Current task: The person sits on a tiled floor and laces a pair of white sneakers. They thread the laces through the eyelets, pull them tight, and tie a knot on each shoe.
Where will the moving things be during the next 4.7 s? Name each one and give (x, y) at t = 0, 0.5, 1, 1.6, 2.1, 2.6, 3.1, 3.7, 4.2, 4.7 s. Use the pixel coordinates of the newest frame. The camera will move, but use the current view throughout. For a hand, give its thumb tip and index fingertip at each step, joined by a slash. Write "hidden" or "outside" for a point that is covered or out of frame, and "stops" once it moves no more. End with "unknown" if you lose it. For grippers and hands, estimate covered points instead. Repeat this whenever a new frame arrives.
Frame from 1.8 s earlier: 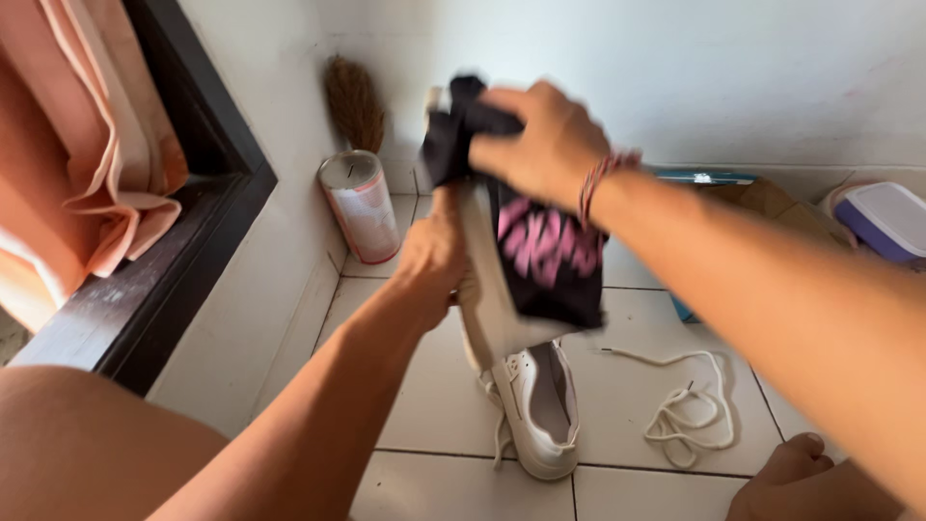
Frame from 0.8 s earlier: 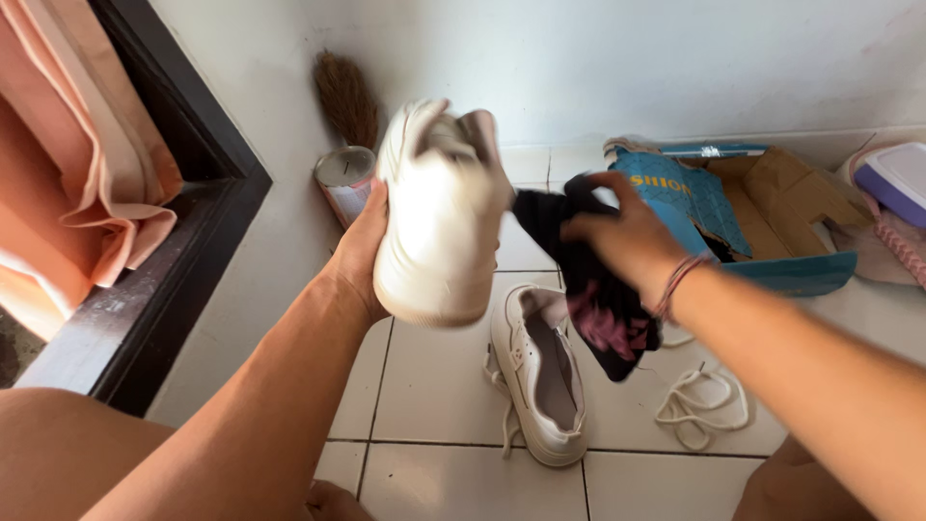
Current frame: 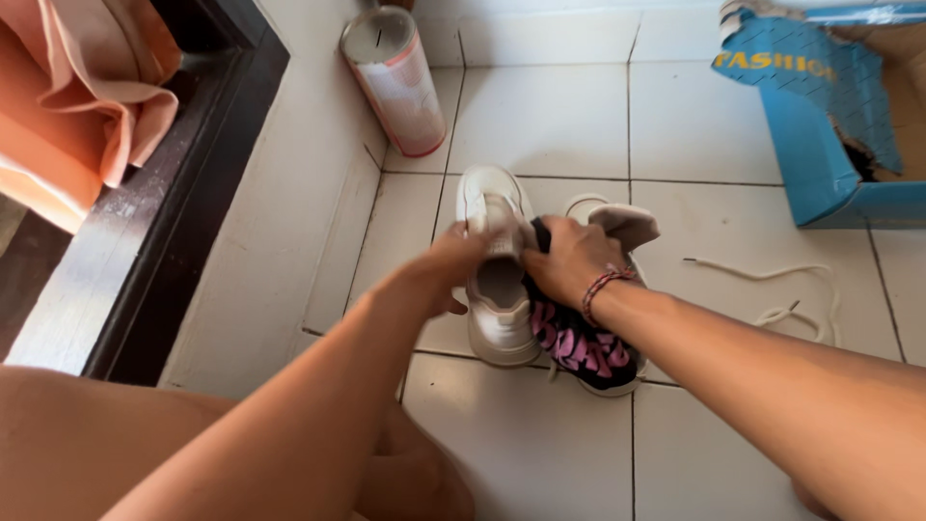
white sneaker: (496, 268) (521, 325) (505, 339) stops
white sneaker: (615, 268) (615, 268) (617, 274) (592, 267) (576, 287) (570, 330) (584, 333) stops
black cloth with pink print: (576, 326) (641, 152) (643, 219) stops
white shoelace: (579, 200) (579, 200) (614, 266) (642, 318) (625, 286) (661, 284) (731, 107) (597, 212) (563, 208) (548, 276)
left hand: (503, 225)/(471, 224) (549, 247)/(537, 226) (578, 287)/(564, 311) (558, 257)/(554, 284) (548, 272)/(545, 294) (540, 308)/(543, 323) (593, 142)/(592, 191) (579, 235)/(599, 253) (546, 169)/(581, 157) (531, 234)/(552, 238)
right hand: (520, 255)/(538, 242) (651, 75)/(653, 67) (686, 238)/(666, 242) (636, 355)/(653, 357) (626, 292)/(625, 305) (617, 170)/(609, 204) outside (648, 48)/(649, 62) (610, 220)/(603, 231) (597, 264)/(591, 270)

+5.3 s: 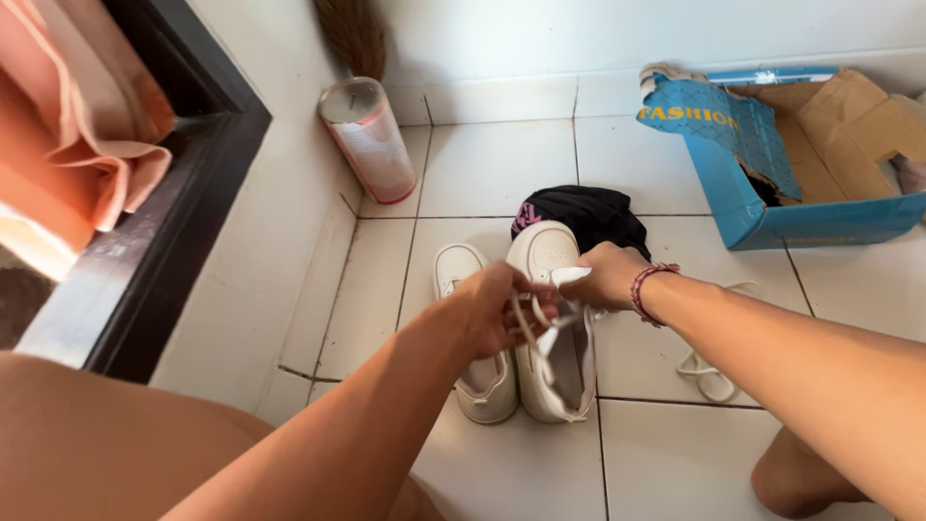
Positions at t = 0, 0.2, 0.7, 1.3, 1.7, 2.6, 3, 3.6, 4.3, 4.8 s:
white sneaker: (554, 330) (554, 330) (554, 330) (554, 330) (554, 330) (554, 330) (566, 341) (564, 331) (516, 217) (477, 297)
white shoelace: (538, 301) (521, 258) (467, 131) (496, 187) (473, 245) (538, 243) (552, 236) (566, 211) (547, 25) (482, 79)
left hand: (525, 283)/(550, 291) (500, 214)/(523, 210) (341, 153)/(357, 129) (330, 164)/(359, 180) (444, 240)/(461, 232) (528, 203)/(544, 192) (542, 316)/(527, 330) (556, 299)/(531, 300) (489, 143)/(482, 154) (465, 180)/(448, 196)
right hand: (562, 291)/(576, 297) (556, 272)/(566, 286) (571, 96)/(592, 136) (648, 168)/(646, 167) (584, 328)/(620, 336) (553, 244)/(545, 243) (583, 198)/(584, 202) (593, 180)/(588, 180) (551, 71)/(550, 76) (497, 106)/(521, 120)

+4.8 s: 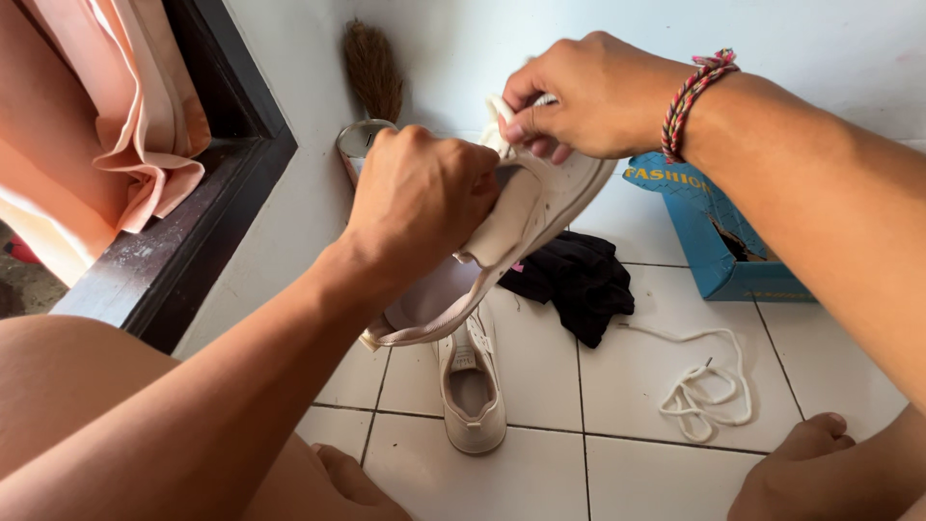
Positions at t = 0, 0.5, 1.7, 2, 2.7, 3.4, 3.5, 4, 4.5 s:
white sneaker: (492, 239) (493, 261) (480, 209) (486, 211) (501, 210) (495, 210) (497, 207) (487, 114) (572, 86)
white shoelace: (501, 116) (500, 156) (490, 152) (486, 163) (481, 153) (493, 163) (493, 160) (474, 87) (579, 98)
left hand: (486, 179)/(473, 189) (488, 200)/(478, 213) (484, 171)/(479, 175) (477, 172)/(474, 177) (479, 161)/(469, 162) (477, 171)/(476, 165) (481, 167)/(478, 163) (440, 85)/(405, 102) (526, 100)/(493, 131)
right hand: (509, 132)/(524, 143) (507, 176)/(530, 183) (506, 158)/(511, 148) (498, 180)/(495, 169) (493, 158)/(492, 148) (512, 164)/(517, 166) (511, 161)/(516, 163) (500, 123)/(513, 144) (591, 71)/(536, 94)

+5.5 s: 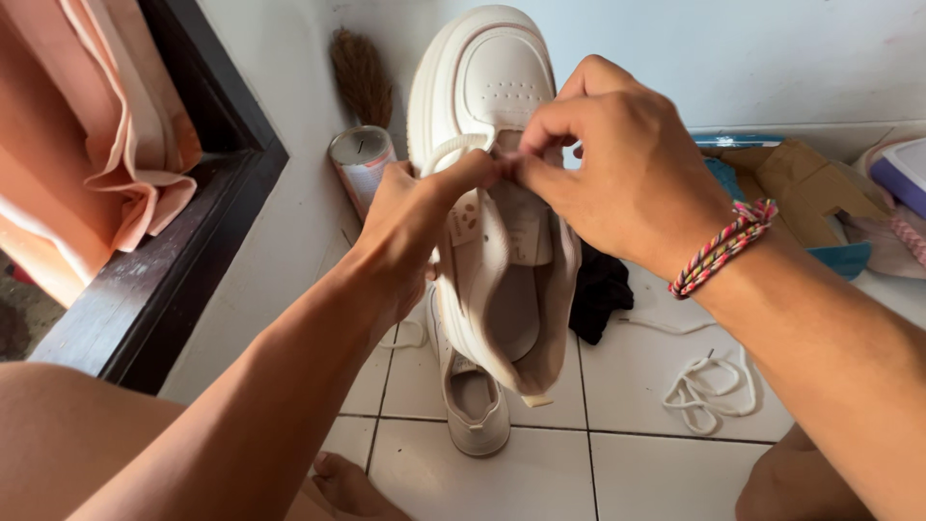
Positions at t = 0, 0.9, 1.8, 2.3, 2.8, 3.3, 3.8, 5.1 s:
white sneaker: (496, 210) (488, 214) (485, 210) (494, 322) (474, 288) (437, 278) (462, 286) (469, 298)
white shoelace: (460, 145) (454, 142) (553, 165) (592, 274) (559, 145) (545, 112) (573, 111) (539, 170)
left hand: (489, 170)/(486, 185) (476, 171)/(486, 189) (468, 171)/(464, 183) (551, 253)/(499, 245) (476, 218)/(390, 216) (430, 221)/(360, 211) (474, 228)/(407, 181) (474, 217)/(453, 226)
right hand: (522, 167)/(531, 158) (499, 195)/(530, 181) (619, 156)/(666, 199) (510, 226)/(502, 218) outside (674, 63)/outside (602, 37)/(583, 54) (532, 209)/(547, 194)

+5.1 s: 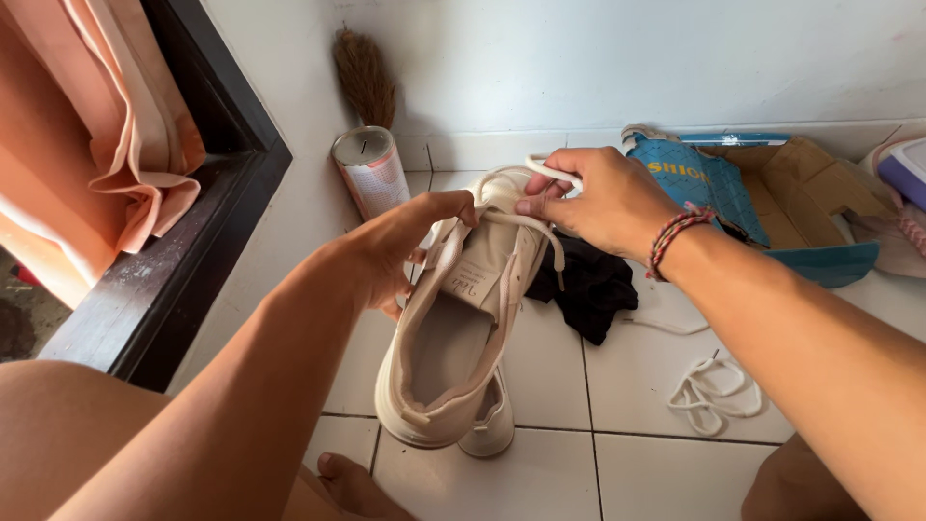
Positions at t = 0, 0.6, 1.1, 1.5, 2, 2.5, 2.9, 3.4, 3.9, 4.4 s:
white sneaker: (466, 301) (463, 300) (470, 287) (497, 269) (516, 256) (517, 207) (487, 264) (487, 236) (479, 224) (511, 239)
white shoelace: (532, 177) (561, 175) (612, 164) (607, 174) (507, 86) (473, 62) (578, 221) (556, 185) (527, 174) (528, 160)
left hand: (469, 222)/(450, 232) (458, 219)/(446, 231) (446, 211)/(434, 232) (438, 189)/(500, 196) (441, 165)/(510, 185) (427, 138)/(503, 151) (456, 192)/(462, 221) (460, 189)/(453, 193) (466, 191)/(432, 190) (476, 191)/(500, 155)
right hand: (527, 214)/(541, 200) (587, 181)/(600, 183) (631, 120)/(628, 146) (589, 121)/(596, 135) (609, 137)/(572, 134) (551, 216)/(530, 237) (653, 149)/(659, 143) (584, 127)/(578, 138) (513, 214)/(551, 224) (526, 172)/(562, 195)

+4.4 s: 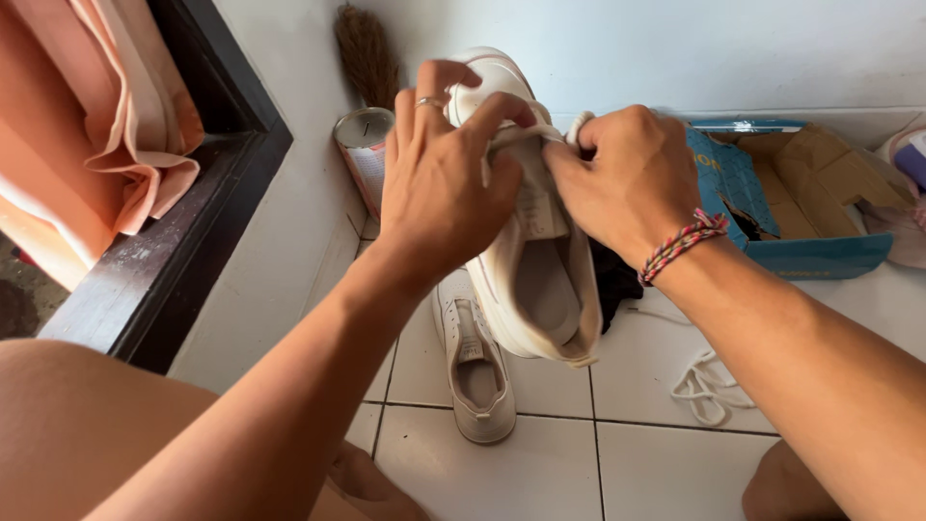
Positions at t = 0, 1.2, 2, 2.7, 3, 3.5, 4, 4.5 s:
white sneaker: (528, 217) (274, 319) (259, 315) (275, 305) (264, 285) (232, 308) (144, 379) (155, 378)
white shoelace: (550, 133) (234, 212) (188, 183) (181, 206) (175, 193) (140, 217) (97, 273) (222, 294)
left hand: (493, 165)/(520, 127) (206, 246)/(175, 238) (157, 243)/(159, 242) (172, 269)/(171, 258) (154, 250)/(157, 247) (106, 289)/(111, 270) (65, 337)/(66, 330) (92, 330)/(74, 327)
right hand: (547, 146)/(584, 171) (208, 249)/(265, 242) (168, 224)/(198, 212) (181, 227)/(197, 222) (170, 222)/(178, 222) (134, 257)/(148, 249) (47, 323)/(111, 301) (103, 267)/(121, 292)

